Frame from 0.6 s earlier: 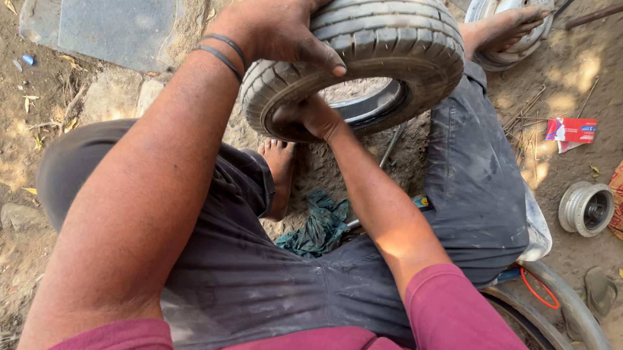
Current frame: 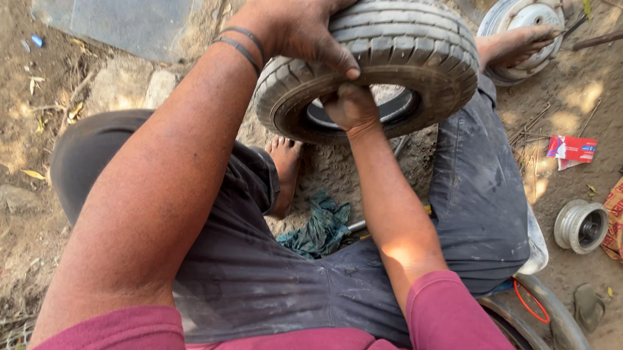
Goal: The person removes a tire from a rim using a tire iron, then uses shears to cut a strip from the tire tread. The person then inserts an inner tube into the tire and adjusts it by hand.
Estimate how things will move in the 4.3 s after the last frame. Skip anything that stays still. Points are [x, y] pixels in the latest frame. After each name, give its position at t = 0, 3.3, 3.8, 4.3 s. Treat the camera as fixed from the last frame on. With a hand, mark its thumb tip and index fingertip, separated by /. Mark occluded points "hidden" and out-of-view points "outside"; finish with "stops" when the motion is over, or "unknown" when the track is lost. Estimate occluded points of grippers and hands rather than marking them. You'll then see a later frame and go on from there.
small worn black tire: [366, 70] [356, 80] stops
left hand: [352, 82]/[355, 8] [405, 76]/[386, 49] [405, 82]/[384, 55] unknown
right hand: [330, 86]/[315, 60] [293, 106]/[292, 86] [312, 146]/[321, 121] [296, 143]/[301, 108]

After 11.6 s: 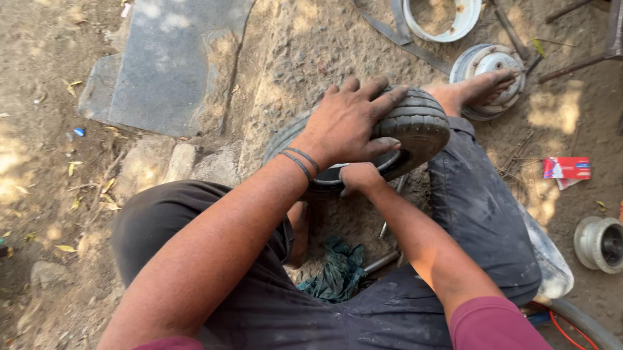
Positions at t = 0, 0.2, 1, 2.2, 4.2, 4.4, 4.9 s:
small worn black tire: [358, 139] [360, 137] [368, 118] [390, 153] hidden [344, 147] [349, 137]
left hand: [394, 144]/[403, 83] [395, 139]/[401, 79] [381, 89]/[368, 50] [410, 161]/[386, 124] unknown
right hand: [341, 195]/[341, 180] [309, 193]/[309, 176] [327, 144]/[326, 129] [361, 136]/[345, 124] [443, 237]/[453, 238] [420, 257]/[424, 252] [436, 262]/[438, 259]

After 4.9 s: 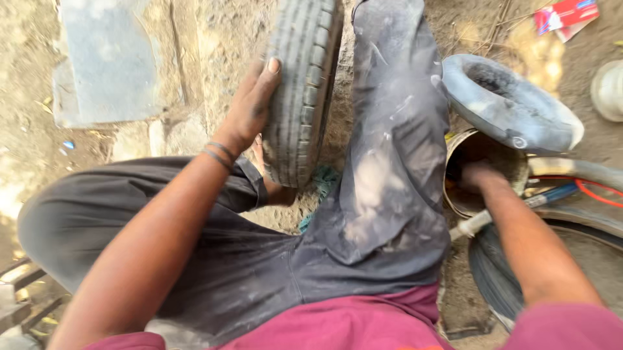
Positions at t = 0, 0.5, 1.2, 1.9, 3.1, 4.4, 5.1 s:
small worn black tire: [302, 87] [323, 91] [338, 142] [346, 167] [334, 113] [339, 106] [339, 106]
orange-handled scissors: hidden hidden outside [416, 141] [369, 140] [385, 131] [353, 118]
left hand: [279, 68]/[278, 51] [304, 78]/[289, 42] [334, 109]/[318, 105] [396, 155]/[377, 170] [308, 68]/[347, 75] [313, 67]/[337, 78] [321, 85]/[334, 86]
right hand: [460, 180]/[464, 175] [482, 191]/[487, 191] outside [414, 161]/[442, 86] [358, 140]/[356, 111] [352, 115]/[362, 97] [339, 114]/[377, 57]

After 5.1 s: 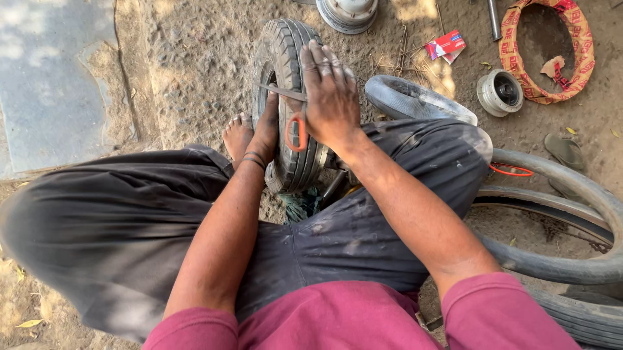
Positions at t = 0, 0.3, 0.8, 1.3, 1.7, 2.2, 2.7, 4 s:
small worn black tire: [290, 105] [289, 110] [280, 105] [284, 112] [287, 113] [285, 104] [282, 103] [270, 98]
orange-handled scissors: [304, 100] [336, 90] [344, 95] [342, 105] [340, 75] [327, 99] [333, 83] [302, 124]
left hand: [273, 93]/[281, 103] [271, 93]/[295, 100] [249, 74]/[285, 79] [264, 94]/[258, 99] [269, 92]/[247, 109] [262, 85]/[269, 113] [253, 89]/[242, 113] [243, 74]/[273, 73]
right hand: [292, 100]/[311, 51] [317, 85]/[322, 50] [316, 92]/[324, 75] [321, 92]/[321, 90] [317, 86]/[323, 82] [298, 94]/[314, 84] [312, 76]/[315, 59] [294, 118]/[300, 106]

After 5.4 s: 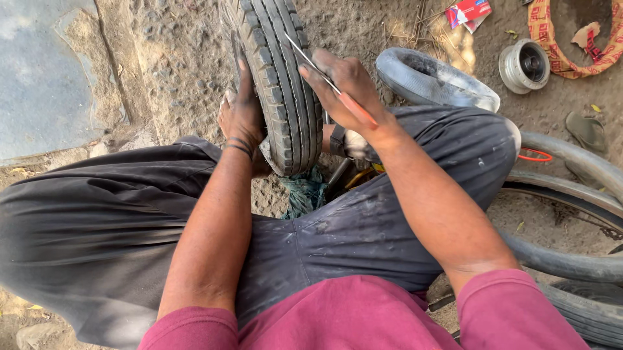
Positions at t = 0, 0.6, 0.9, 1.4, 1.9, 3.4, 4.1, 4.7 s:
small worn black tire: [277, 78] [268, 87] [264, 84] [260, 82] [255, 79] [254, 69] stops
orange-handled scissors: [334, 87] [333, 92] [335, 88] [316, 115] [297, 124] [305, 100] [290, 118] [269, 94]
left hand: [259, 71]/[254, 56] [220, 62]/[250, 60] [216, 59]/[251, 55] [210, 55]/[239, 66] [210, 54]/[242, 49] [208, 52]/[239, 51] [207, 52]/[248, 57] [215, 54]/[250, 50]
right hand: [303, 70]/[314, 71] [300, 82]/[316, 84] [301, 85]/[321, 89] [301, 114]/[318, 112] [282, 105]/[303, 101] [292, 80]/[307, 99] [283, 117]/[296, 109] [281, 106]/[300, 88]

